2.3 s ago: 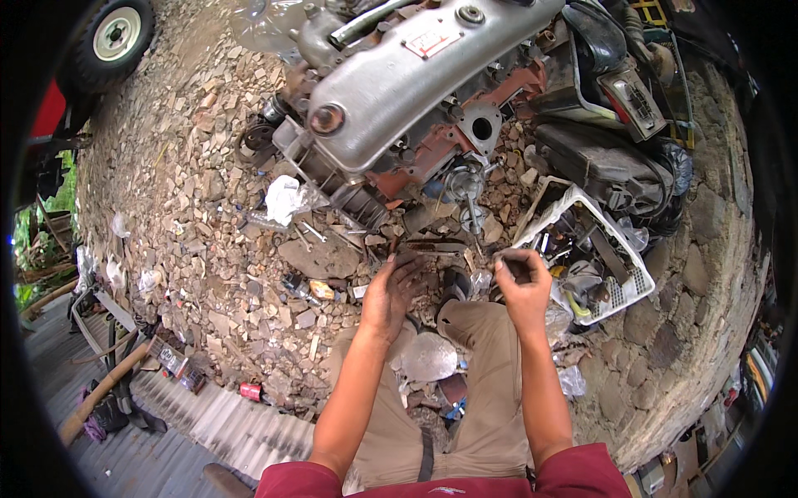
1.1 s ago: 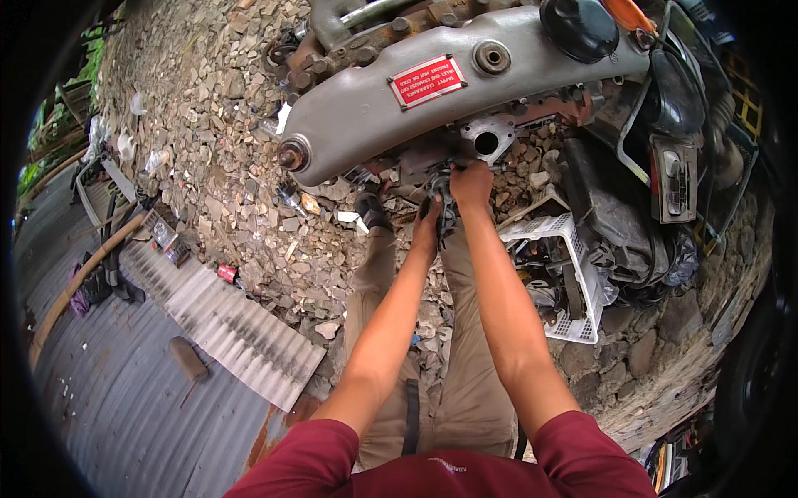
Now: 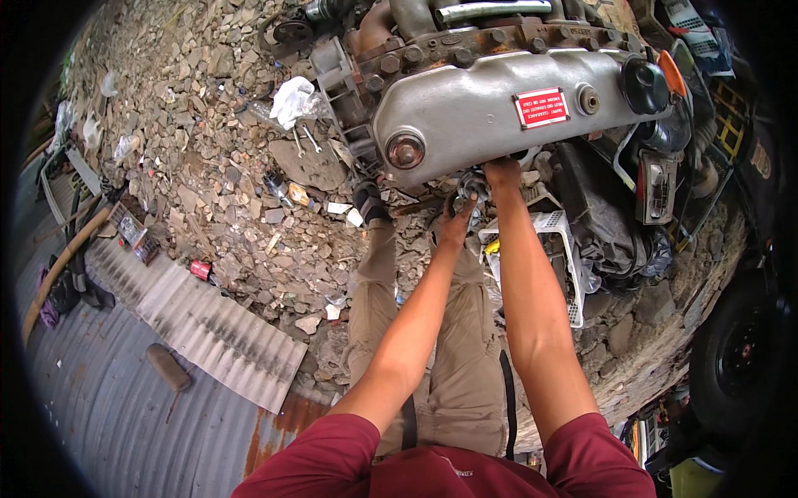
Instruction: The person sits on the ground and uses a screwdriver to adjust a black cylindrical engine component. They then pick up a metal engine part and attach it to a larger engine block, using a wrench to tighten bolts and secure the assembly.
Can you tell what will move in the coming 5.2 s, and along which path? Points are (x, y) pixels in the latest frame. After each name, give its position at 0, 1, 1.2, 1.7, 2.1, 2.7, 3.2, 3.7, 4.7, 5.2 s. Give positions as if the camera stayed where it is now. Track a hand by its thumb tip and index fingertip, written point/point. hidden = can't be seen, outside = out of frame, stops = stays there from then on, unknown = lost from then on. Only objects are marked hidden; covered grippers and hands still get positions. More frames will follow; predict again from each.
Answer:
right hand: (486, 154)/(495, 158) (485, 153)/(492, 152) (490, 156)/(484, 161) (487, 156)/(490, 162) (483, 157)/(493, 165) (484, 156)/(487, 152) (486, 159)/(495, 153) (490, 159)/(488, 156) (488, 168)/(502, 157) (487, 174)/(493, 160)

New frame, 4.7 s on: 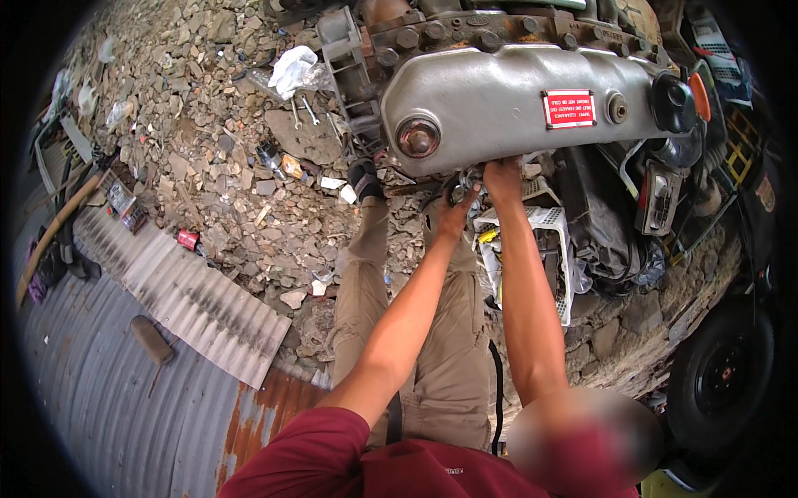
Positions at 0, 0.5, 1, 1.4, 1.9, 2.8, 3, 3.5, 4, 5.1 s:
right hand: (493, 158)/(508, 148) (491, 164)/(499, 149) (486, 166)/(494, 147) (485, 164)/(487, 146) (483, 171)/(485, 145) (482, 167)/(479, 147) (482, 165)/(481, 141) (482, 164)/(480, 152) (484, 161)/(484, 152) (498, 151)/(489, 152)

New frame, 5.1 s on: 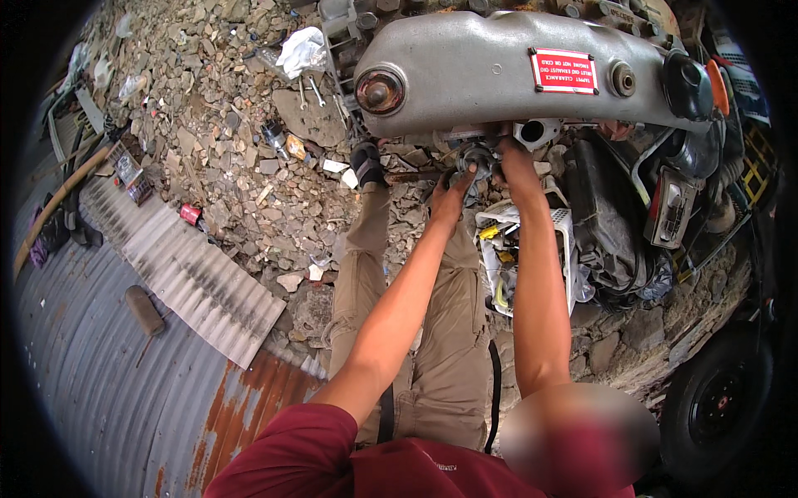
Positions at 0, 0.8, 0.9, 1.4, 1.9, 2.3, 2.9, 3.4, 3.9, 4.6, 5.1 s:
right hand: (501, 138)/(491, 140) (489, 153)/(487, 140) (490, 156)/(487, 142) (484, 157)/(483, 144) (489, 150)/(480, 144) (493, 145)/(485, 147) (489, 144)/(486, 141) (488, 143)/(480, 144) (486, 146)/(482, 141) (481, 139)/(475, 146) (495, 149)/(490, 144)

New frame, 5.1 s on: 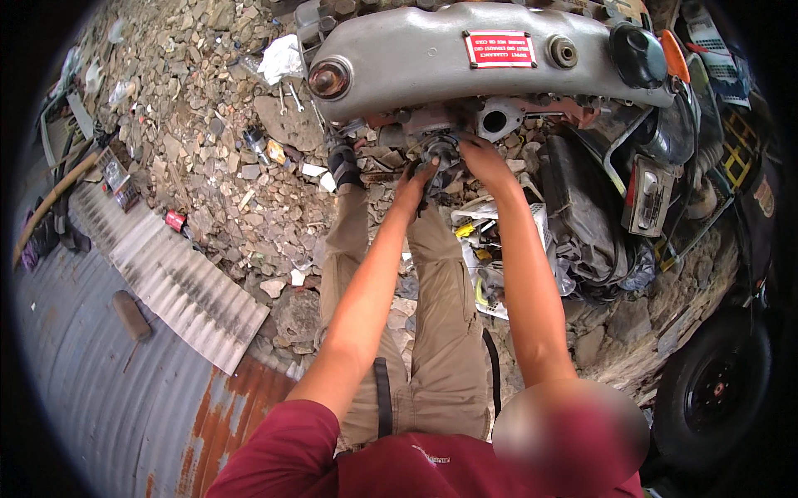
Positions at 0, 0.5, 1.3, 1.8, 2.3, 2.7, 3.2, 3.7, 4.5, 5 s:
silver open-end wrench: hidden hidden (311, 125) (341, 110) (336, 112) (354, 187) (496, 199) (499, 163) (481, 144) (471, 144)
left hand: (436, 160)/(420, 163) (384, 185)/(380, 184) (318, 193)/(320, 193) (310, 158)/(315, 161) (319, 167)/(325, 168) (329, 161)/(354, 166) (461, 183)/(424, 139) (442, 176)/(413, 139) (446, 178)/(423, 146) (446, 179)/(412, 141)
right hand: (462, 143)/(458, 139) (467, 186)/(466, 176) (346, 187)/(360, 186) (344, 120)/(349, 113) (329, 124)/(333, 117) (365, 200)/(370, 191) (500, 212)/(504, 203) (500, 171)/(499, 160) (476, 168)/(474, 151) (484, 158)/(487, 148)

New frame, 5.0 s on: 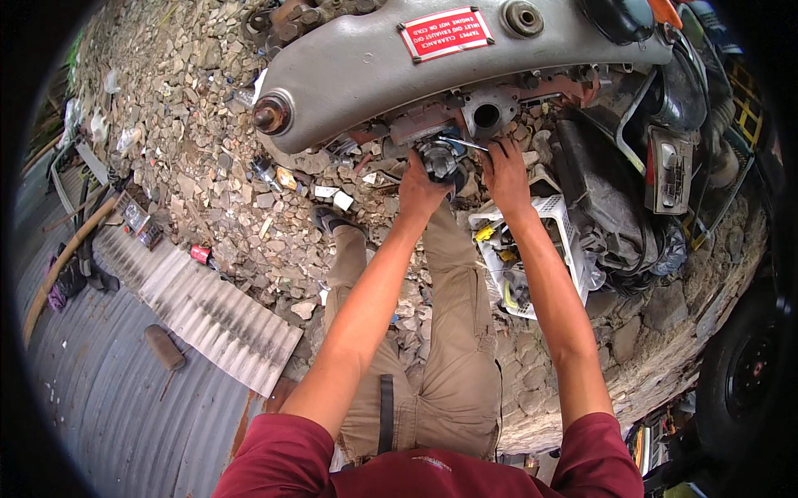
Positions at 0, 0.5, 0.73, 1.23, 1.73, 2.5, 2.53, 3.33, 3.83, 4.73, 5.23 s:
right hand: (485, 157)/(486, 145) (485, 158)/(496, 152) (486, 157)/(498, 151) (482, 154)/(490, 144) (482, 137)/(483, 119) (481, 146)/(496, 137) (481, 146)/(496, 137) (494, 156)/(503, 147) (467, 154)/(471, 138) (483, 152)/(494, 146) (482, 153)/(493, 147)

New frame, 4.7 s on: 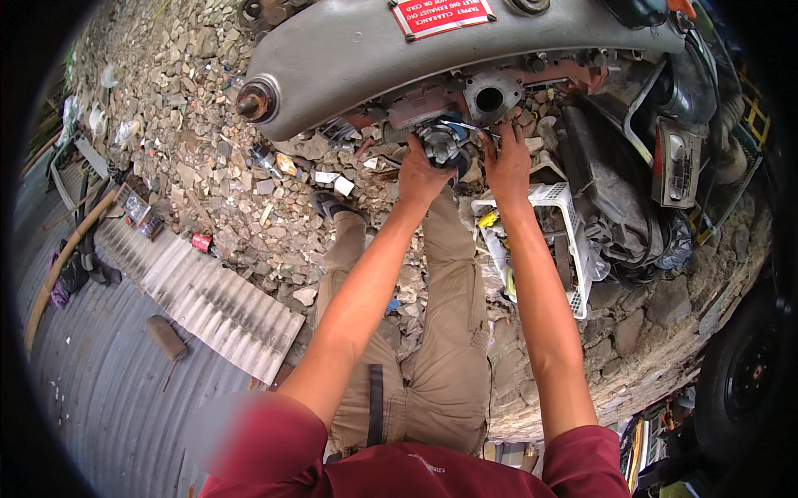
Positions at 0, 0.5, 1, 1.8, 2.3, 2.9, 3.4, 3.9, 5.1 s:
silver open-end wrench: (474, 127) (468, 128) (476, 131) (503, 150) (473, 132) (471, 127) (467, 127) (482, 139) (468, 129)
right hand: (485, 136)/(496, 131) (484, 138)/(496, 132) (488, 140)/(498, 134) (512, 160)/(519, 160) (484, 140)/(496, 137) (481, 132)/(494, 129) (478, 133)/(478, 127) (502, 163)/(501, 149) (497, 142)/(492, 125)

